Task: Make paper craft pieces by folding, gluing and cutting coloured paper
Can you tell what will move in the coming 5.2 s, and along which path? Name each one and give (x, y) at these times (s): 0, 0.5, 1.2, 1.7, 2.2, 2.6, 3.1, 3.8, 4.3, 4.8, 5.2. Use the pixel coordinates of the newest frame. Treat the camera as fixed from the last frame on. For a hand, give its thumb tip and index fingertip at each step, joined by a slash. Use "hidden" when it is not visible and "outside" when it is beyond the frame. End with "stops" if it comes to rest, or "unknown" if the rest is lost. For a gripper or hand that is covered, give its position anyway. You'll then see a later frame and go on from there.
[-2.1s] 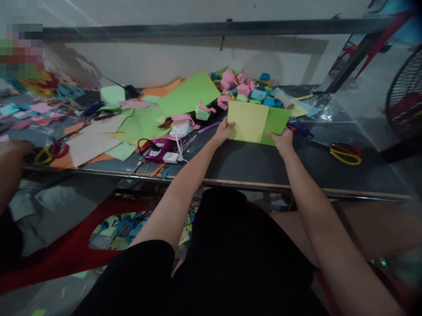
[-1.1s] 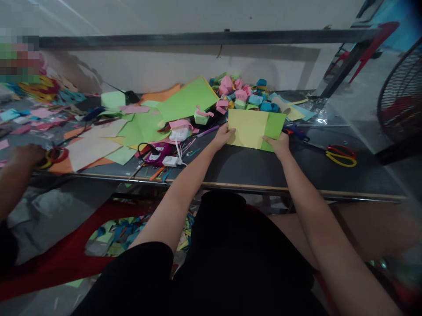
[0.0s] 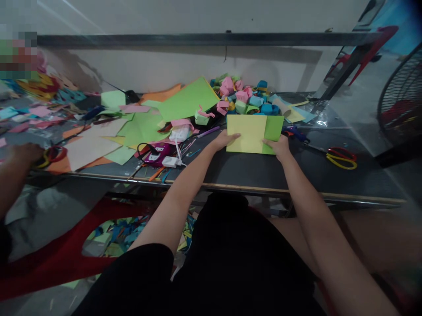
yellow and green paper sheet: (254, 134) (254, 133) (251, 137) (255, 141) (256, 132) (249, 135) (249, 136) (251, 134) (246, 139) (241, 139) (241, 138)
left hand: (241, 135)/(240, 133) (241, 135)/(240, 132) (245, 137)/(244, 136) (250, 141)/(249, 140) (245, 135)/(244, 133) (244, 136)/(243, 134) (246, 138)/(244, 136) (245, 130)/(241, 124) (265, 123)/(264, 120) (256, 119)/(257, 115) (259, 115)/(259, 115)

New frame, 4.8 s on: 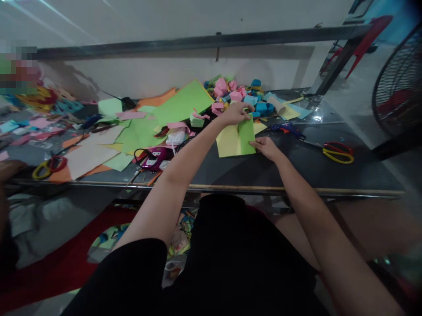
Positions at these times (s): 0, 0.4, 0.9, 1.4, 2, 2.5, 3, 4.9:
yellow and green paper sheet: (237, 139) (237, 138) (236, 136) (242, 129) (244, 131) (246, 132) (246, 133) (249, 127)
left hand: (250, 118)/(252, 115) (253, 114)/(253, 115) (255, 108)/(252, 109) (234, 125)/(232, 125) unknown
right hand: (248, 142)/(254, 148) (245, 142)/(255, 149) (246, 143)/(255, 149) (250, 139)/(252, 142) (251, 138)/(251, 137) (252, 136)/(254, 138) (253, 135)/(258, 141) (255, 132)/(256, 136)

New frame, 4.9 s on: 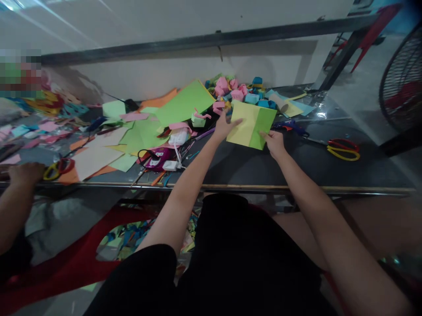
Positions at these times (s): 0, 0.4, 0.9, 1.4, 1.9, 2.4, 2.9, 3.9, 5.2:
right hand: (257, 130)/(257, 134) (255, 131)/(258, 136) (255, 132)/(258, 136) (251, 140)/(253, 147) (249, 137)/(253, 144) (249, 138)/(253, 141) (250, 141)/(253, 139) (252, 137)/(254, 135) (266, 124)/(265, 127)

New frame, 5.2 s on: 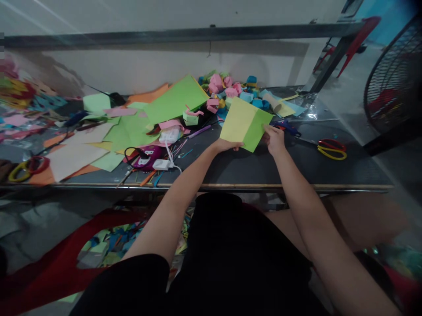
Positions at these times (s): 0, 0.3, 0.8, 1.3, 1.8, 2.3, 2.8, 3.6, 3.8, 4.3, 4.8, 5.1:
right hand: (261, 125)/(260, 128) (268, 121)/(267, 123) (257, 128)/(257, 131) (269, 121)/(264, 127) (245, 138)/(249, 142) (243, 142)/(248, 146) (246, 141)/(250, 144) (248, 137)/(251, 141) (249, 134)/(252, 140) (253, 128)/(255, 138) (259, 124)/(260, 137) (266, 120)/(265, 134)

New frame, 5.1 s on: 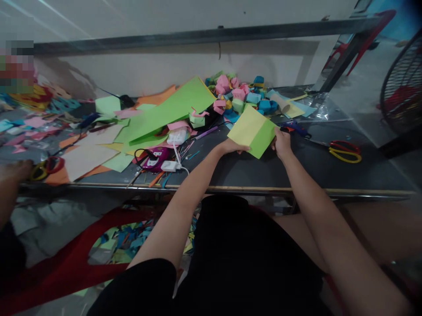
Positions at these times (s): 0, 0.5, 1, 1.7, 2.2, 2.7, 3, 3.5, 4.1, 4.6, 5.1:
yellow and green paper sheet: (252, 132) (251, 130) (253, 128) (253, 130) (252, 127) (251, 128) (254, 131) (247, 121) (249, 122) (249, 124) (252, 129)
left hand: (251, 150)/(247, 145) (249, 150)/(246, 144) (250, 147)/(245, 145) (251, 148)/(244, 146) (249, 147)/(243, 146) (250, 149)/(242, 147) (250, 150)/(245, 145) (248, 141)/(240, 142) (249, 142)/(242, 140) (238, 123)/(235, 127) (244, 133)/(241, 134)
right hand: (275, 121)/(273, 136) (275, 124)/(271, 137) (267, 126)/(269, 142) (278, 123)/(272, 136) (257, 137)/(262, 153) (267, 132)/(269, 145) (277, 125)/(276, 138) (250, 142)/(262, 148) (259, 132)/(263, 145) (257, 132)/(264, 143) (262, 130)/(266, 139)

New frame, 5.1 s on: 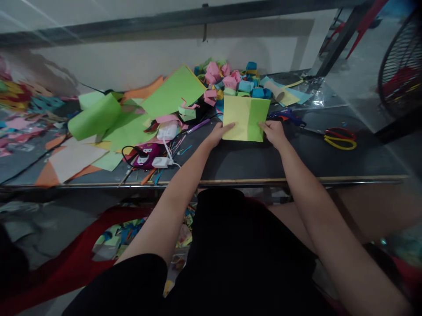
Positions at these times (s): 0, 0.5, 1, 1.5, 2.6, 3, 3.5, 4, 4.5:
yellow and green paper sheet: (245, 119) (246, 122) (245, 127) (247, 128) (240, 148) (244, 145) (251, 142) stops
left hand: (237, 124)/(234, 125) (241, 133)/(239, 131) (239, 123)/(236, 127) (240, 125)/(236, 129) (242, 123)/(232, 134) (236, 121)/(229, 131) (237, 118)/(230, 132) stops
right hand: (255, 119)/(260, 129) (259, 116)/(261, 128) (261, 116)/(264, 129) (263, 115)/(266, 128) (243, 138)/(252, 140) (239, 123)/(240, 124) (244, 123)/(246, 123) (234, 123)/(236, 121) (237, 122)/(242, 123)

